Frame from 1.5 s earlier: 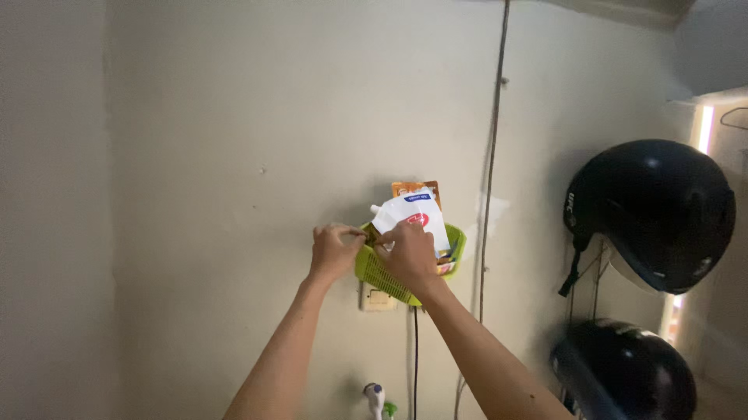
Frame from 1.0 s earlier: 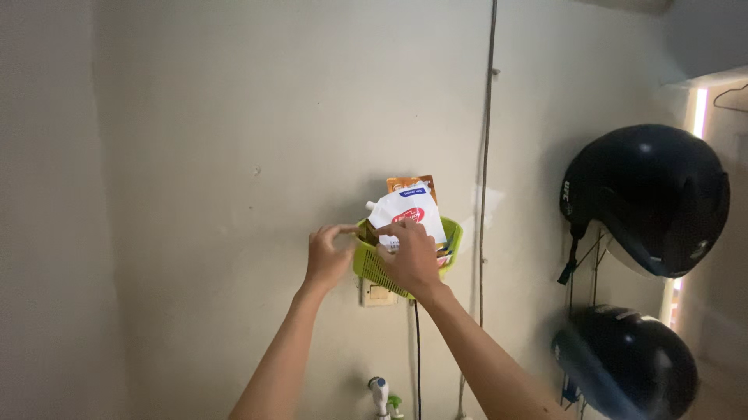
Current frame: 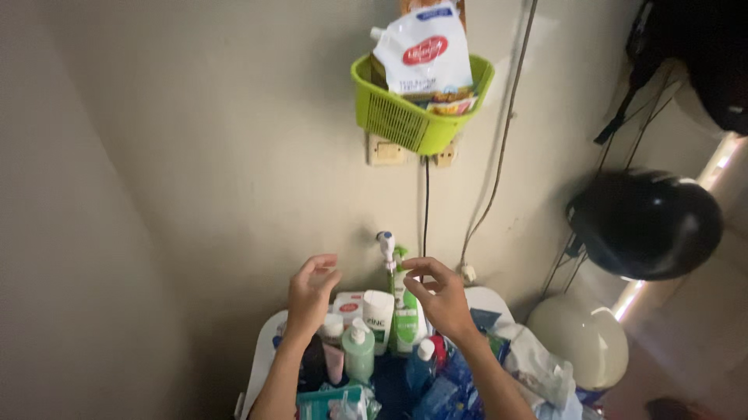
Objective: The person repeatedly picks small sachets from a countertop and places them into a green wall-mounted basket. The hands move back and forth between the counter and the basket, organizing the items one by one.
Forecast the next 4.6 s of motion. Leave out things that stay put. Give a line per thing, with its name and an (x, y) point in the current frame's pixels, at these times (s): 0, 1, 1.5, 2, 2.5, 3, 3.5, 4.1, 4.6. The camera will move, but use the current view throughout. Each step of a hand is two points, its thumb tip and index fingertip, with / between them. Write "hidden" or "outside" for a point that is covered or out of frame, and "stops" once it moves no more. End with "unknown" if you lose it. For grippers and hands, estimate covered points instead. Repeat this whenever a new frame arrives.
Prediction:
small dark green sachet: hidden hidden (377, 389) (376, 384) (378, 374) (384, 367) (387, 340) (414, 241) (432, 144)
left hand: (338, 273)/(336, 260) (349, 337)/(349, 329) (362, 355)/(363, 348) (365, 359)/(366, 354) (365, 355)/(367, 349) (376, 348)/(378, 343) (379, 320)/(382, 307) (412, 227)/(412, 220) (429, 130)/(429, 124)
right hand: (407, 281)/(404, 267) (398, 352)/(397, 338) (381, 386)/(387, 372) (375, 387)/(381, 382) (384, 371)/(384, 366) (391, 374)/(394, 359) (398, 345)/(402, 322) (423, 233)/(434, 216) (451, 139)/(452, 133)

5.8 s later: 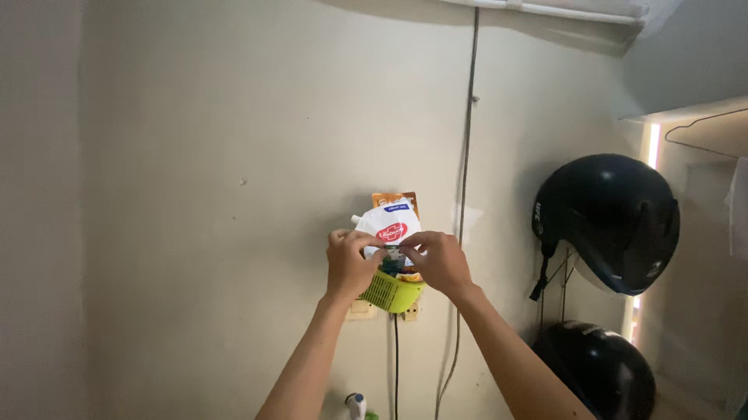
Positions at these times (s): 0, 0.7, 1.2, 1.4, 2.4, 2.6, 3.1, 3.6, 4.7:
left hand: (384, 253)/(382, 246) (383, 269)/(382, 269) (381, 294)/(383, 287) (373, 309)/(374, 297) outside outside outside outside outside
right hand: (404, 249)/(402, 244) (413, 267)/(407, 265) (425, 289)/(426, 273) (440, 311)/(444, 291) outside outside outside outside outside

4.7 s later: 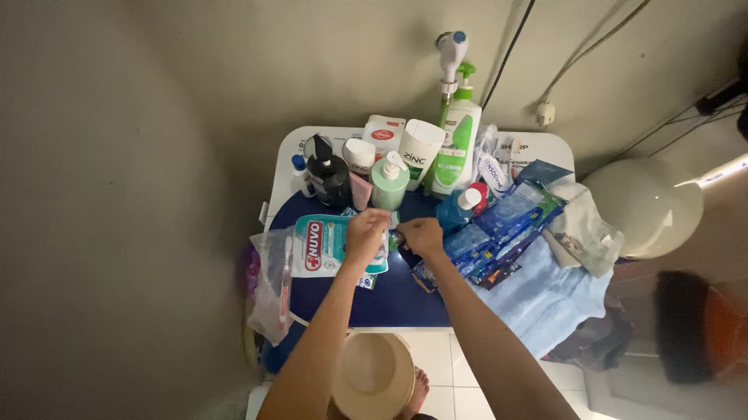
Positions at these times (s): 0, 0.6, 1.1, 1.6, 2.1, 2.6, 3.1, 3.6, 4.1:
small white sachet with green edge: (394, 224) (400, 223) (414, 215) (441, 201) (498, 156) (605, 41) outside hidden outside
left hand: (386, 219)/(390, 215) (388, 215)/(391, 209) (409, 209)/(412, 198) (432, 196)/(433, 190) (491, 153)/(487, 142) (593, 23)/(579, 25) outside unknown
right hand: (399, 225)/(400, 232) (411, 226)/(410, 226) (432, 213)/(429, 213) (463, 199)/(459, 195) (530, 155)/(528, 152) (661, 29)/(644, 32) outside unknown

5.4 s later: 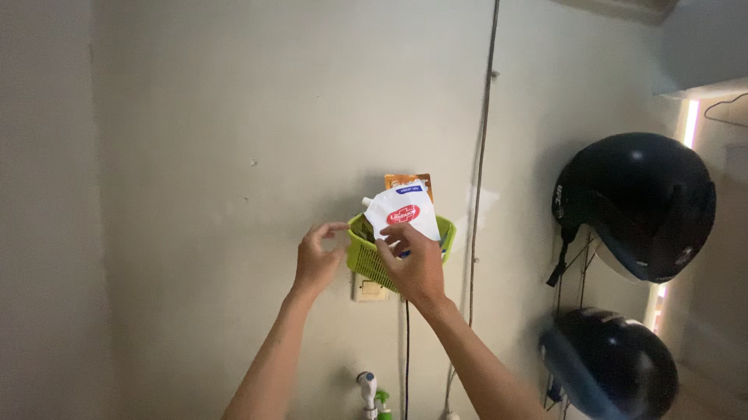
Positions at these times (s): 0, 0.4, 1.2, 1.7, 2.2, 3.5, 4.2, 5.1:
left hand: (345, 246)/(346, 229) (339, 323)/(339, 310) outside outside outside outside outside outside
right hand: (379, 243)/(384, 233) (383, 338)/(382, 332) outside outside outside outside outside outside

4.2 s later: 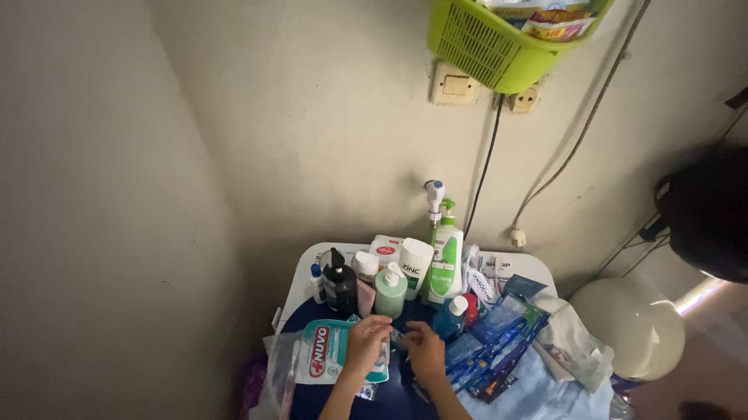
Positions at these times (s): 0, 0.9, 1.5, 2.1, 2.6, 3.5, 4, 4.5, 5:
small green and white sachet with blue logo: (397, 338) (402, 335) (407, 291) (423, 252) (431, 211) (550, 19) outside outside outside
left hand: (388, 327)/(392, 323) (385, 324)/(390, 320) (396, 293)/(395, 284) (412, 256)/(413, 246) (422, 210)/(424, 201) (537, 20)/(548, 4) outside outside outside
right hand: (405, 340)/(408, 325) (407, 339)/(419, 322) (415, 299)/(426, 285) (435, 261)/(445, 246) (440, 220)/(443, 213) (569, 30)/(579, 28) outside outside outside

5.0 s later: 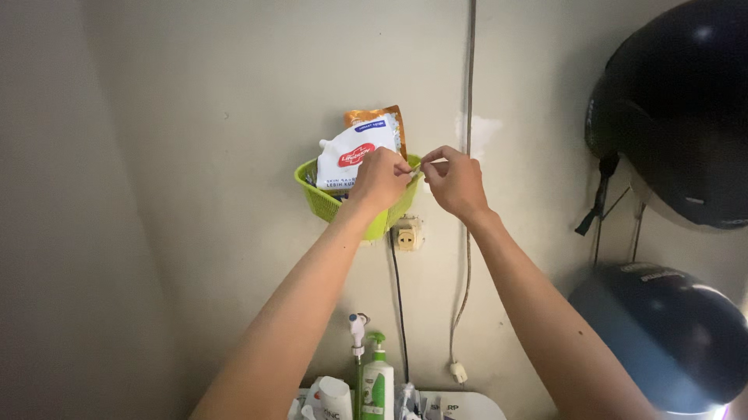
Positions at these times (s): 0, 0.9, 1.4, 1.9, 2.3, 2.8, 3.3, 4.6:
left hand: (409, 176)/(408, 171) (404, 192)/(401, 188) (398, 201)/(398, 184) (399, 259)/(402, 245) (385, 320)/(387, 310) (352, 391)/(354, 383) outside outside
right hand: (427, 166)/(426, 162) (424, 189)/(423, 180) (425, 207)/(430, 191) (419, 247)/(424, 231) (406, 307)/(409, 295) (393, 389)/(392, 379) outside outside

